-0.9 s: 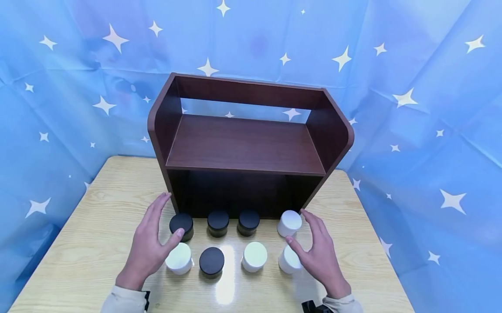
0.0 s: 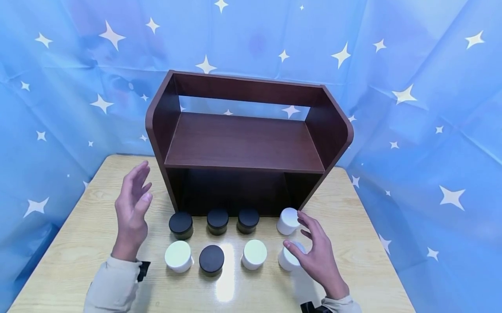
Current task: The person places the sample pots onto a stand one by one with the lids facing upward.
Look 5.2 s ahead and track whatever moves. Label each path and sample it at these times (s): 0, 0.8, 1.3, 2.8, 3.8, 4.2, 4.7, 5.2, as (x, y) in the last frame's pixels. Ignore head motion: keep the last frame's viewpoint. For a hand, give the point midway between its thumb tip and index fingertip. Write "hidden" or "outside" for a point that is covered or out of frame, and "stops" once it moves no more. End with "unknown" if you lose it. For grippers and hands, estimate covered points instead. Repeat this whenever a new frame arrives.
left hand: (152, 179) (150, 140) (155, 134) (158, 116) (162, 100) stops
right hand: (298, 227) (296, 231) (296, 231) (296, 236) (297, 240) (295, 243) (294, 246) (292, 249)

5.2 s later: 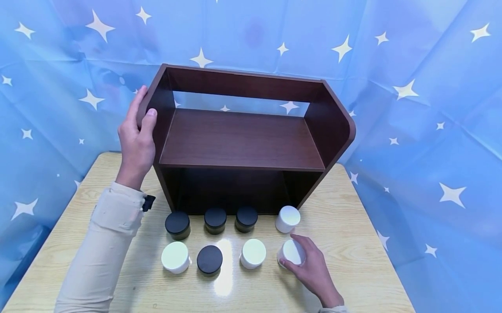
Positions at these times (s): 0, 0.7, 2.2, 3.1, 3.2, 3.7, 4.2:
white sample pot: (291, 254) (290, 254) (291, 253) (291, 248) (291, 248) (292, 244) (292, 242)
right hand: (291, 248) (292, 249) (291, 248) (292, 244) (292, 243) (293, 239) (293, 237)

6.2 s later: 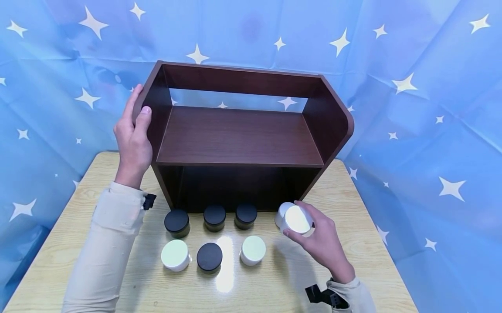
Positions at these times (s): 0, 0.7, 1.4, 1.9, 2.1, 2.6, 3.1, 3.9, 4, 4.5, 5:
white sample pot: (296, 222) (298, 215) (300, 208) (301, 204) (302, 200) (306, 194) (310, 181) (312, 161) (312, 160) (312, 155) (307, 147)
right hand: (296, 218) (298, 211) (301, 205) (302, 200) (302, 196) (307, 190) (311, 175) (314, 153) (314, 152) (315, 146) (311, 137)

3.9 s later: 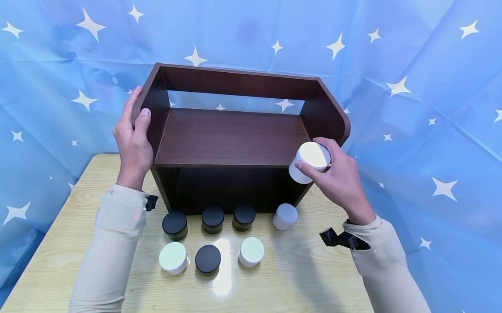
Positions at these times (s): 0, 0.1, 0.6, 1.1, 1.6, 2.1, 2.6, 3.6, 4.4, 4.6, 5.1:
white sample pot: (310, 162) (310, 161) (310, 156) (304, 148) (301, 143) (298, 138) (296, 131) (291, 121) (292, 116) stops
right hand: (312, 154) (312, 153) (313, 147) (309, 138) (307, 133) (304, 127) (302, 122) (299, 109) (300, 106) stops

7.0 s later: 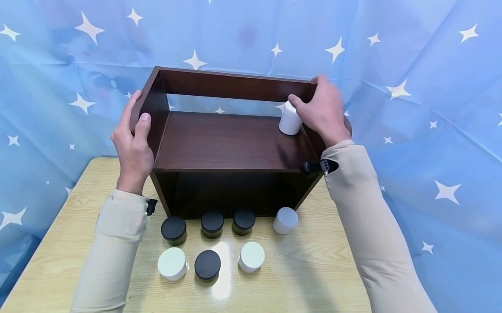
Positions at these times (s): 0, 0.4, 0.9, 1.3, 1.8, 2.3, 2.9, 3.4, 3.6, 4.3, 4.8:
right hand: (308, 87) (312, 94) (312, 116) (308, 144) (299, 170) (291, 188) (289, 193) (288, 194) (287, 197) (287, 207) (287, 210)

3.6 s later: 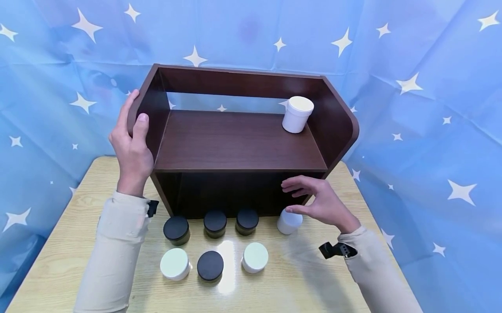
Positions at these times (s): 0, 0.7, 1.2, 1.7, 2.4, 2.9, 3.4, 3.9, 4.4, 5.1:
right hand: (290, 198) (291, 208) (291, 211) (290, 214) (290, 217) stops

